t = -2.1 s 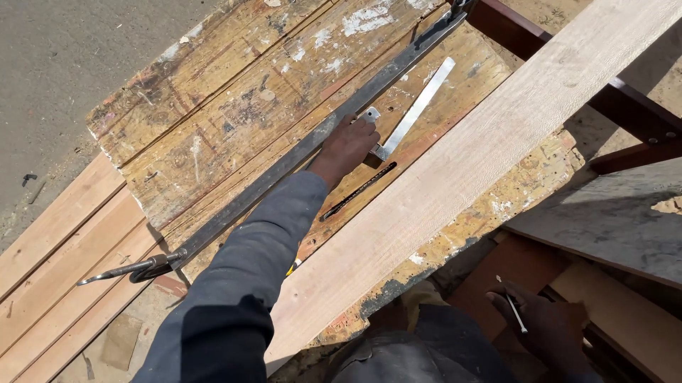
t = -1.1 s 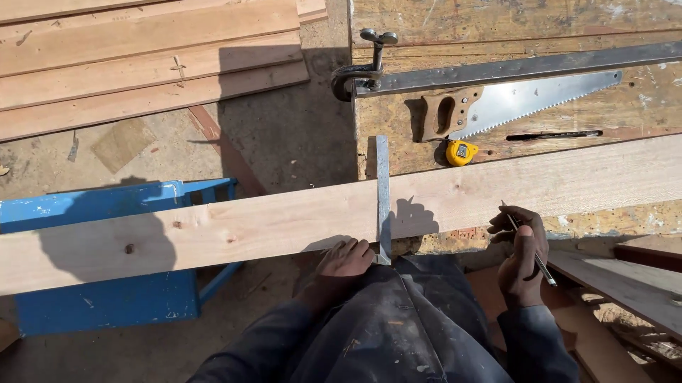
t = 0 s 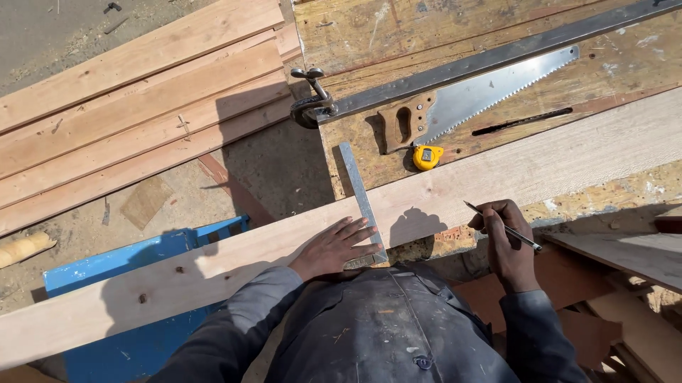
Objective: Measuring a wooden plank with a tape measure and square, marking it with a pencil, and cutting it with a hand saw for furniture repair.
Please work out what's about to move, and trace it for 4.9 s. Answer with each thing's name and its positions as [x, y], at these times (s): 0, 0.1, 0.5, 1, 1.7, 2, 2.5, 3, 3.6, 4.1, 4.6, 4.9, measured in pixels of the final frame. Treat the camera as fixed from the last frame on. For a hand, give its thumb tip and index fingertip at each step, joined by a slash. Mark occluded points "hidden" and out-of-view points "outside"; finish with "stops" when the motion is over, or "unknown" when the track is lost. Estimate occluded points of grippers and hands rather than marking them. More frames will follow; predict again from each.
dark pencil: [503, 227] [486, 234] [435, 250] [411, 228] [394, 218] [388, 215] [379, 211] [407, 271] [391, 237] [382, 205] [405, 246] [380, 213]
left hand: [368, 270]/[382, 246] [363, 262]/[382, 246] [363, 273]/[370, 249] [359, 257]/[361, 254] [359, 269]/[361, 253] [356, 264]/[356, 256] [358, 259]/[363, 253] [356, 260]/[377, 248] [361, 259]/[354, 256] [354, 262]/[363, 256] [361, 269]/[357, 255] [369, 284]/[363, 256]
right hand: [490, 208]/[479, 213] [472, 217]/[462, 221] [423, 239]/[424, 242] [403, 222]/[398, 220] [386, 215]/[381, 210] [378, 211]/[374, 205] [369, 213]/[366, 201] [392, 272]/[394, 273] [391, 240]/[380, 232] [378, 206]/[368, 193] [404, 245]/[390, 235] [375, 214]/[369, 203]

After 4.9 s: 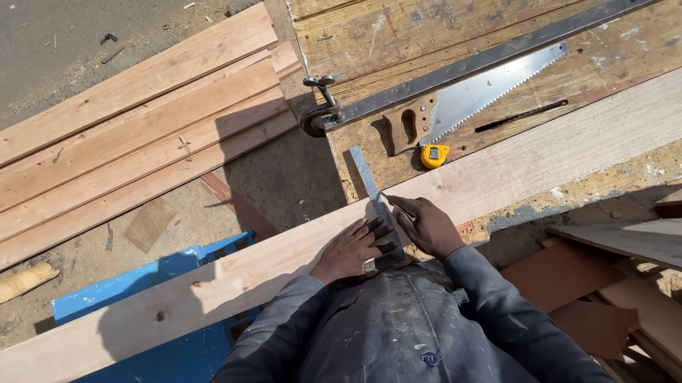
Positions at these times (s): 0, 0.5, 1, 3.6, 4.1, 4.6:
metal try square: [378, 205] [378, 205] [386, 203] [366, 197] [360, 193] [387, 201]
dark pencil: [400, 207] [430, 266] [450, 252] hidden hidden [605, 281]
left hand: [392, 279]/[383, 253] [387, 266]/[397, 244] [384, 273]/[390, 258] [353, 265]/[355, 247] [351, 263]/[353, 247] [364, 265]/[370, 254]
right hand: [395, 208]/[387, 199] [426, 266]/[418, 270] [446, 249]/[434, 253] unknown

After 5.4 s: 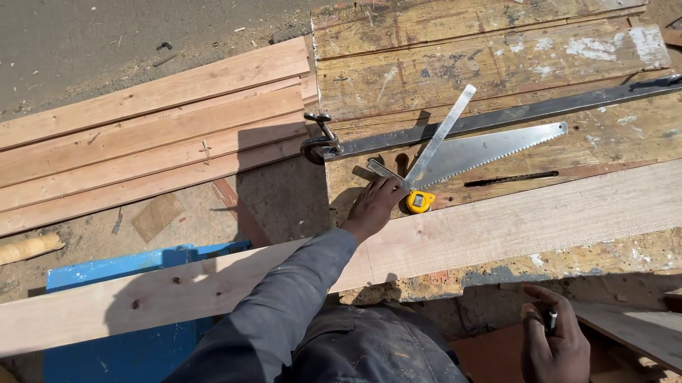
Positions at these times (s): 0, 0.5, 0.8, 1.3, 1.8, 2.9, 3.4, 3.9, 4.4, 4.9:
metal try square: [435, 144] [414, 169] stops
dark pencil: [551, 319] [554, 318] [474, 282] [335, 294] [391, 286] [299, 283] [295, 282] [292, 281] [242, 270] [260, 277]
yellow tape measure: [419, 201] [430, 198] [401, 241] [339, 295] [375, 299] [290, 293] [345, 286] [288, 291] [238, 277] [257, 285]
left hand: [385, 201]/[404, 191] [412, 201]/[437, 190] [411, 261]/[396, 225] [335, 292]/[341, 286] [205, 279]/[204, 278] [204, 288]/[222, 287] [66, 333]/[82, 320] [74, 335]/[85, 326] [57, 327]/[62, 323] [67, 329]/[64, 332]
right hand: [530, 307]/[520, 291] [539, 302]/[518, 295] [452, 280]/[449, 249] [324, 303]/[319, 290] [382, 301]/[391, 289] [289, 293]/[303, 293] unknown

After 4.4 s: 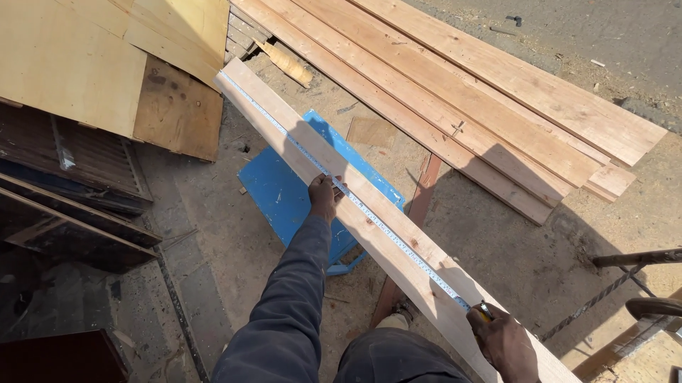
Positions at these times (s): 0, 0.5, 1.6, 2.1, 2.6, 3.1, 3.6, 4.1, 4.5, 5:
dark pencil: [483, 310] [519, 356] outside outside outside outside outside outside outside outside
yellow tape measure: [481, 315] [513, 362] outside outside outside stops
left hand: [328, 177]/[326, 174] [341, 193]/[332, 189] [387, 238]/[357, 221] stops
right hand: [476, 321]/[480, 323] [505, 360]/[499, 357] outside outside outside outside outside outside outside outside

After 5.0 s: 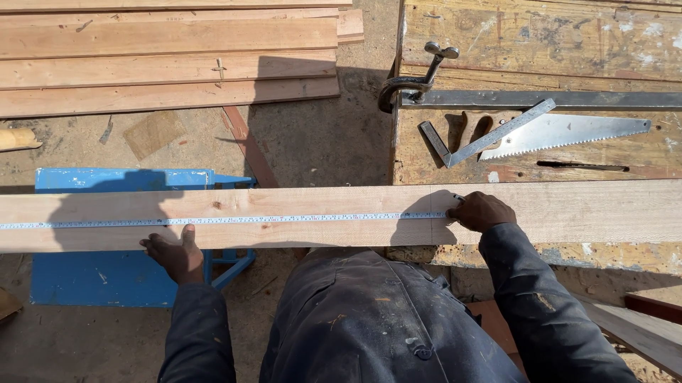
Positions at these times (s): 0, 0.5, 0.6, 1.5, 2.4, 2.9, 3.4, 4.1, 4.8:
dark pencil: [459, 198] [459, 200] [459, 200] [461, 201] [460, 202] [455, 204] [455, 207] [391, 257] [361, 269]
yellow tape measure: [456, 214] [456, 214] [456, 214] [456, 214] [453, 213] [453, 215] [454, 218] [403, 280] [380, 287]
left hand: [187, 225]/[152, 236] [187, 226]/[152, 237] [187, 226]/[151, 237] [189, 226]/[151, 237] [179, 239]/[144, 234] [177, 270]/[143, 261] [276, 348]/[271, 347] [256, 350]/[252, 347] [270, 361]/[263, 366]
right hand: [448, 212]/[460, 217] [449, 212]/[462, 218] [449, 212]/[461, 219] [448, 212]/[459, 217] [443, 212]/[452, 219] [442, 215]/[457, 224] [444, 218]/[457, 223] [380, 274]/[385, 280] [355, 282]/[362, 291]

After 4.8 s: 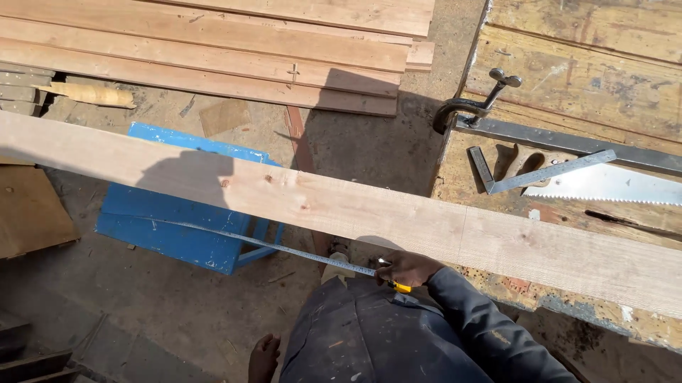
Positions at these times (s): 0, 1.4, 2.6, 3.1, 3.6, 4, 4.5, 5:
dark pencil: [384, 263] [376, 272] [469, 238] [603, 256] [578, 306] [527, 266] [515, 268] [544, 268]
yellow tape measure: [399, 284] [385, 298] [457, 253] [597, 232] [551, 288] [498, 258] [490, 254] [530, 237]
long pale wooden plank: [461, 235] [461, 235] [461, 235] [463, 236] [455, 247] [406, 219] [398, 209] [398, 215]
left hand: [277, 333]/[269, 337] [285, 258]/[305, 255] [299, 269]/[303, 270] [281, 208]/[300, 216] unknown
right hand: [375, 273]/[380, 284] [370, 276]/[368, 284] [451, 222]/[446, 243] [631, 219]/[597, 239] [546, 288]/[568, 290] [516, 246]/[518, 271] [510, 238]/[515, 261] [547, 233]/[545, 241]

